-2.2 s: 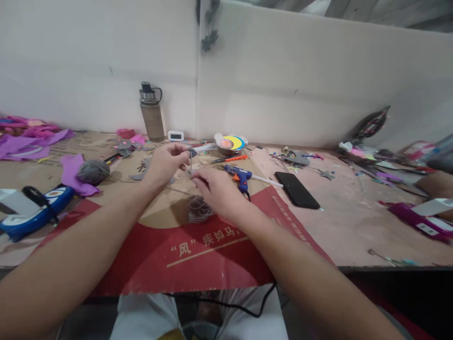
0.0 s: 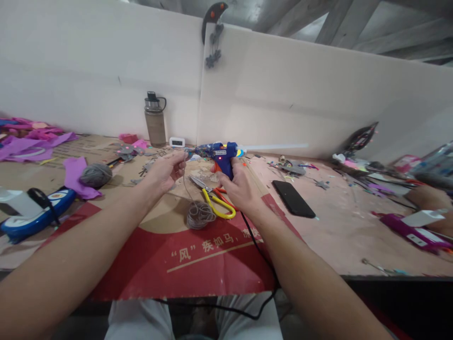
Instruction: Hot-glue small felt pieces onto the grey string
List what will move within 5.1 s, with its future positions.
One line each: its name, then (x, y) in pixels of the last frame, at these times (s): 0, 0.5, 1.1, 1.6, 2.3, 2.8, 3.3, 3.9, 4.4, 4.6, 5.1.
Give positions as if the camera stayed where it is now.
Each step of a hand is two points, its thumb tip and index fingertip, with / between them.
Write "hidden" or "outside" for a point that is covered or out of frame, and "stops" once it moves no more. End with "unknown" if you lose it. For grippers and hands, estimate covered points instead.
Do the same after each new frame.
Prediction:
blue hot glue gun: (223, 154) (223, 155) (223, 155) (225, 154) (238, 172) (247, 185) stops
grey string with small felt piece: (188, 154) (189, 154) (189, 155) (188, 154) (190, 154) (200, 163) (204, 163) stops
left hand: (187, 154)/(185, 154) (188, 154)/(185, 154) (189, 154)/(185, 154) (187, 155)/(184, 154) (190, 155)/(186, 154) (198, 164)/(196, 163) (206, 164)/(199, 163) (208, 168)/(205, 165) stops
right hand: (219, 171)/(217, 164) (221, 173)/(216, 168) (222, 173)/(217, 168) (222, 172)/(218, 165) (238, 178)/(240, 179) (199, 164)/(209, 162) (209, 164)/(209, 165) (209, 162)/(207, 167) (210, 162)/(208, 170) (210, 161)/(210, 171) (209, 166)/(209, 168)

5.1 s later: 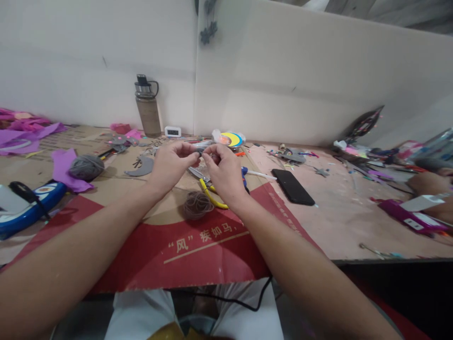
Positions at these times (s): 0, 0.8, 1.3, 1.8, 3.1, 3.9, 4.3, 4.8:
grey string with small felt piece: (200, 153) (202, 155) (202, 155) (201, 158) (202, 157) (201, 161) stops
left hand: (201, 155)/(200, 153) (203, 156)/(203, 156) (201, 159)/(203, 160) (196, 160)/(200, 161) (203, 159)/(203, 159) (203, 156)/(203, 161) (200, 161)/(199, 163) (200, 165)/(199, 169)

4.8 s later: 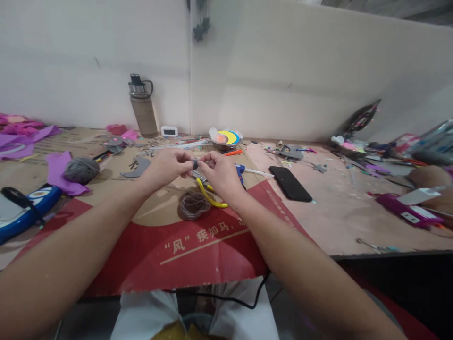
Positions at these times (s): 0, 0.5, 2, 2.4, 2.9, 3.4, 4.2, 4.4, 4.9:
blue hot glue gun: (240, 171) (240, 171) (222, 127) (217, 139) (205, 147) stops
grey string with small felt piece: (195, 164) (159, 143) (169, 139) (169, 140) (171, 140) stops
left hand: (195, 165)/(195, 169) (161, 141)/(160, 143) (169, 136)/(168, 141) (170, 137)/(168, 141) (172, 138)/(171, 144) stops
right hand: (199, 162)/(200, 163) (177, 179)/(172, 181) (215, 155)/(214, 138) (211, 162)/(209, 147) (199, 162)/(197, 158) stops

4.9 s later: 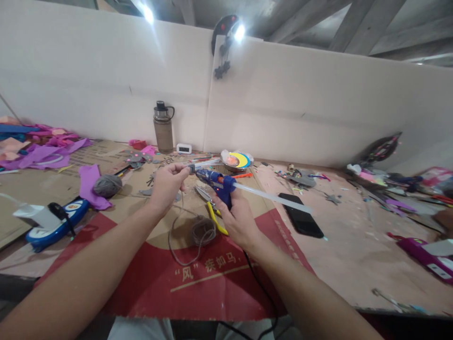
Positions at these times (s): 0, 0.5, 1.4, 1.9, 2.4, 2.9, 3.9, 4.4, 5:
blue hot glue gun: (221, 184) (240, 184) (248, 196) (248, 196) (248, 196) (248, 196) (248, 196) (248, 196) (238, 172)
grey string with small felt piece: (191, 169) (192, 169) (199, 173) (201, 176) (204, 177) (204, 184) (186, 166) (170, 154) (185, 165)
left hand: (192, 168)/(190, 171) (192, 168)/(190, 171) (197, 172)/(196, 174) (200, 175)/(199, 177) (204, 178)/(204, 182) (204, 184)/(205, 185) (186, 164)/(185, 165) (169, 154)/(169, 155) (186, 163)/(184, 168)
right hand: (215, 195)/(214, 185) (236, 188)/(239, 195) (205, 176)/(205, 178) (206, 174)/(207, 178) (209, 176)/(207, 178) (206, 184)/(205, 184) (197, 190)/(194, 193) (234, 186)/(238, 187) (232, 186)/(233, 177)

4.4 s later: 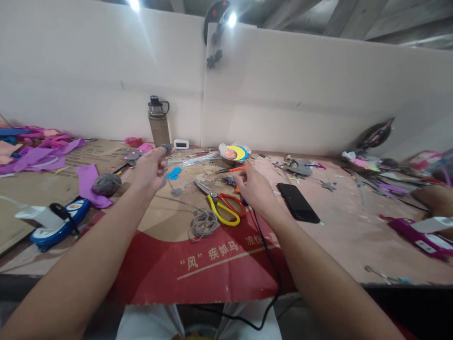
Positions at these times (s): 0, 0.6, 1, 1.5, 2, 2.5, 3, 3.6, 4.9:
blue hot glue gun: (234, 182) (236, 163) (223, 169) (221, 170) (219, 170) (220, 171) (243, 176) (248, 187) (248, 187)
grey string with small felt piece: (167, 149) (183, 160) (188, 164) (190, 165) (189, 164) (189, 165) (190, 162) (194, 169) (194, 165)
left hand: (166, 150)/(166, 150) (183, 157)/(182, 162) (188, 161)/(187, 165) (190, 162)/(190, 166) (189, 161)/(187, 166) (190, 162)/(188, 167) (189, 160)/(187, 164) (191, 164)/(192, 164) (193, 164)/(192, 166)
right hand: (233, 178)/(236, 179) (230, 178)/(231, 170) (219, 183)/(217, 175) (217, 185)/(215, 172) (217, 185)/(216, 172) (217, 185)/(215, 172) (242, 184)/(244, 188) (196, 167)/(205, 162) (198, 165)/(200, 172)

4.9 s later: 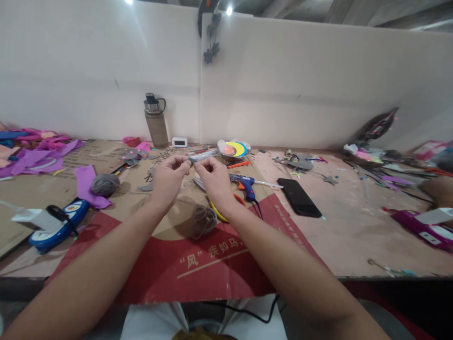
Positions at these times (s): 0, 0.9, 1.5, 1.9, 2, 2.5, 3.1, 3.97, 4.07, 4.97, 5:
blue hot glue gun: (246, 183) (246, 183) (246, 183) (246, 183) (246, 183) (246, 183) (246, 183) (241, 182) (241, 182) (218, 150) (216, 148)
grey string with small felt piece: (192, 162) (201, 170) (196, 173) (200, 175) (200, 175) (198, 179) (184, 160) (177, 151) (178, 153) (181, 156) (181, 155)
left hand: (190, 162)/(190, 164) (198, 168)/(200, 167) (194, 171)/(195, 175) (199, 173)/(198, 178) (198, 172)/(197, 178) (198, 179)/(195, 184) (183, 159)/(183, 163) (175, 151)/(175, 155) (176, 152)/(177, 156) stops
right hand: (195, 162)/(198, 170) (205, 169)/(206, 172) (200, 170)/(201, 175) (204, 174)/(204, 176) (205, 174)/(204, 176) (202, 177)/(201, 179) (186, 189)/(184, 196) (242, 190)/(245, 191) (242, 191)/(246, 191) unknown

